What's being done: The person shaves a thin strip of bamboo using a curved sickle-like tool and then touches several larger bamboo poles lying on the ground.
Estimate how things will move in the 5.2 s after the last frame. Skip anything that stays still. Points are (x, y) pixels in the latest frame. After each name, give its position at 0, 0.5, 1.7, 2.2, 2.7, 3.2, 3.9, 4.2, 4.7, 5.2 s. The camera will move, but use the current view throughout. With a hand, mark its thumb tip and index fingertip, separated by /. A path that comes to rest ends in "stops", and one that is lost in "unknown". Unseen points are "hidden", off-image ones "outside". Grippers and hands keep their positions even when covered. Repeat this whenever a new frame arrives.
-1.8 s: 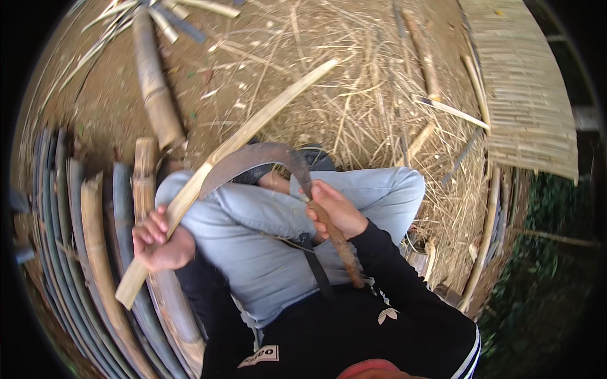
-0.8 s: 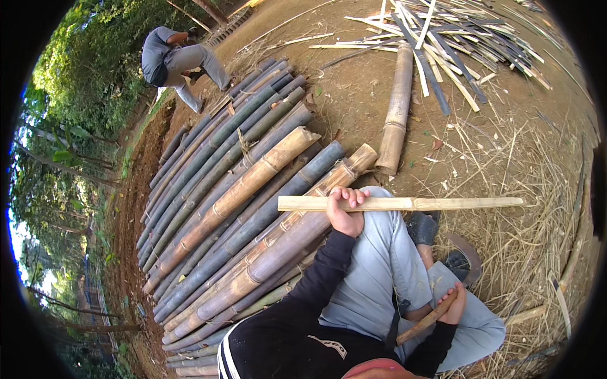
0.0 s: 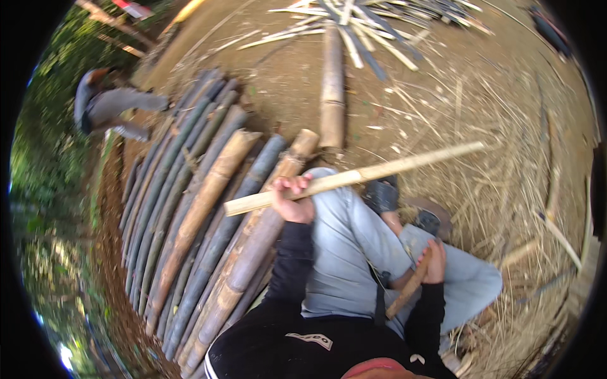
pale split bamboo strip: (358, 175) (354, 174) (353, 174) (352, 178) (352, 177) (354, 177) (357, 151) (343, 155) (356, 173) (374, 190)
curved sickle with wooden handle: (442, 235) (453, 236) (390, 222) (418, 219) (416, 219) (414, 220) (359, 207) (362, 209) (387, 222) (390, 187)
left hand: (275, 180)/(286, 188) (271, 179)/(278, 187) (271, 179)/(278, 186) (281, 179)/(289, 185) (282, 180)/(290, 185) (277, 181)/(287, 187) (259, 165)/(261, 169) (257, 174)/(265, 176) (263, 181)/(279, 186) (288, 203)/(298, 208)
right hand: (431, 240)/(431, 243) (444, 236)/(444, 235) (379, 264)/(388, 255) (394, 262)/(398, 254) (394, 260)/(397, 253) (391, 262)/(395, 253) (376, 256)/(382, 249) (377, 258)/(383, 251) (383, 265)/(391, 259) (424, 220)/(431, 210)

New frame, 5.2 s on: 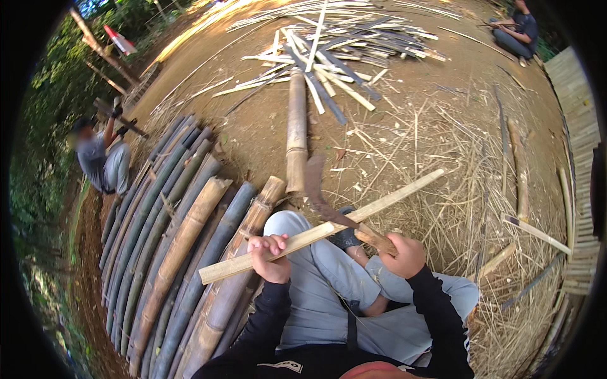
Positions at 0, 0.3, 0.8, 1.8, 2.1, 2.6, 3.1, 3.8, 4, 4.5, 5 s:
pale split bamboo strip: (332, 226) (368, 243) (391, 244) (404, 255) (403, 229) (403, 228) (341, 219) (370, 200) (394, 216) (395, 237) (381, 237)
curved sickle with wooden handle: (349, 223) (369, 245) (383, 243) (391, 242) (388, 228) (383, 223) (357, 236) (398, 214) (399, 224) (404, 261) (406, 257)
left hand: (256, 242)/(265, 246) (309, 277)/(318, 280) (329, 294)/(338, 292) (350, 312)/(356, 306) (263, 331)/(251, 291) (293, 331)/(295, 316) (190, 326)/(204, 305) (256, 295)/(266, 283) (326, 340)/(321, 323) (349, 360)/(338, 346) (337, 350)/(323, 341)
right hand: (385, 248)/(391, 238) (387, 265)/(394, 259) (393, 261)/(400, 256) (392, 262)/(400, 260) (397, 253)/(403, 248) (394, 254)/(402, 253) (378, 269)/(381, 264) (400, 254)/(393, 246) (402, 264)/(391, 260) (409, 292)/(390, 293) (408, 284)/(393, 288)

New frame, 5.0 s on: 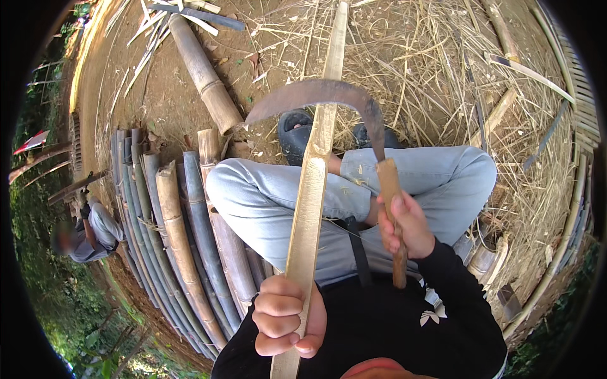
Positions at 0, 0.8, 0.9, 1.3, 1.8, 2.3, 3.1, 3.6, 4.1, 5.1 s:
pale split bamboo strip: (317, 156) (317, 160) (317, 155) (320, 159) (317, 161) (305, 167) (299, 186) (304, 193) (297, 194) (264, 212)
curved sickle with wooden handle: (379, 152) (378, 114) (384, 97) (382, 112) (379, 95) (365, 116) (366, 112) (367, 154) (380, 136) (363, 147)
left hand: (311, 347)/(294, 336) (309, 351)/(294, 332) (312, 353)/(298, 333) (311, 358)/(296, 335) (303, 354)/(291, 328) (267, 354)/(263, 325) (260, 357)/(257, 328) (265, 365)/(262, 337) (269, 357)/(272, 327) (255, 345)/(257, 320)
right hand: (395, 189)/(379, 198) (387, 141)/(374, 157) (404, 130)/(387, 141) (393, 148)/(376, 161) (395, 135)/(376, 148) (377, 143)/(361, 159) (381, 161)/(363, 173) (380, 184)/(359, 199) (399, 176)/(378, 186) (383, 189)/(364, 199)

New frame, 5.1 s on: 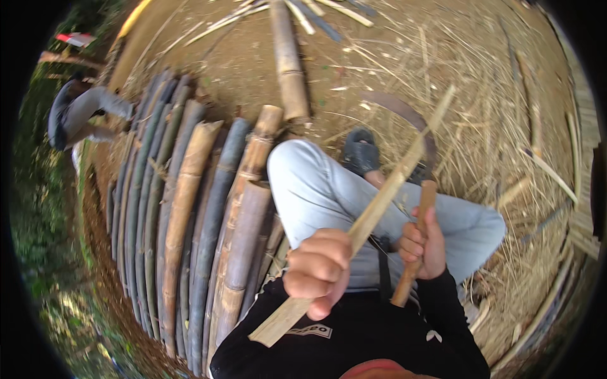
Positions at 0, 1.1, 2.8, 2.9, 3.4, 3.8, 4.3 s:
pale split bamboo strip: (399, 173) (415, 181) (417, 176) (422, 176) (415, 167) stops
curved sickle with wooden handle: (430, 173) (436, 184) (425, 189) (428, 189) (443, 176) (423, 187) (427, 192)
left hand: (321, 314)/(325, 287) (337, 311)/(334, 286) (316, 306)/(309, 272) (325, 311)/(319, 277) (305, 298)/(300, 261) (304, 308)/(300, 271) (315, 315)/(309, 278)
right hand: (434, 211)/(415, 215) (440, 215)/(419, 224) (432, 229)/(407, 235) (434, 230)/(411, 235) (440, 211)/(417, 217) (436, 213)/(413, 221) (439, 219)/(415, 228)

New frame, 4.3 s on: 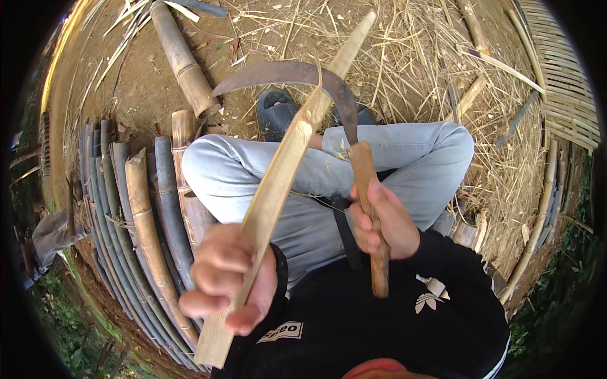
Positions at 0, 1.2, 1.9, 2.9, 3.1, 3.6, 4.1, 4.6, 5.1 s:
pale split bamboo strip: (304, 121) (297, 121) (186, 201) (317, 100) (325, 95) (329, 93) (334, 92) (340, 94) (348, 92)
curved sickle with wooden handle: (353, 135) (358, 131) (383, 112) (374, 88) (373, 94) (375, 93) (379, 81) (371, 95) (378, 77)
left hand: (243, 339)/(226, 300) (227, 320)/(216, 285) (238, 369)/(228, 317) (266, 187)/(300, 188) (276, 185)/(299, 192) (287, 181)/(308, 188) (298, 182)/(306, 193) (303, 184)/(309, 195) (316, 180)/(324, 187)
right hand: (379, 161)/(356, 181) (384, 164)/(359, 184) (412, 158)/(388, 166) (390, 116)/(378, 129) (384, 122)/(376, 134) (378, 126)/(376, 131) (387, 115)/(378, 126) (380, 118)/(373, 130) (386, 106)/(378, 116)

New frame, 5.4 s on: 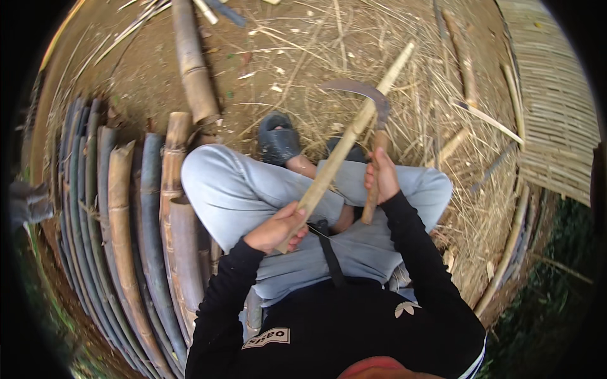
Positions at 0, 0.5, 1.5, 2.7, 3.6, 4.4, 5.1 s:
curved sickle with wooden handle: (381, 124) (369, 144) (373, 135) (377, 132) (378, 119) (374, 134) (380, 131)
left hand: (303, 212)/(309, 216) (305, 216)/(310, 219) (312, 210)/(314, 213) (316, 211)/(320, 213) (323, 203)/(324, 203) (326, 206)/(327, 204) (329, 202)/(330, 202)
right hand: (379, 154)/(367, 161) (374, 163)/(363, 174) (378, 165)/(365, 172) (384, 159)/(367, 167) (388, 142)/(376, 150) (383, 159)/(366, 164) (371, 161)/(372, 160)

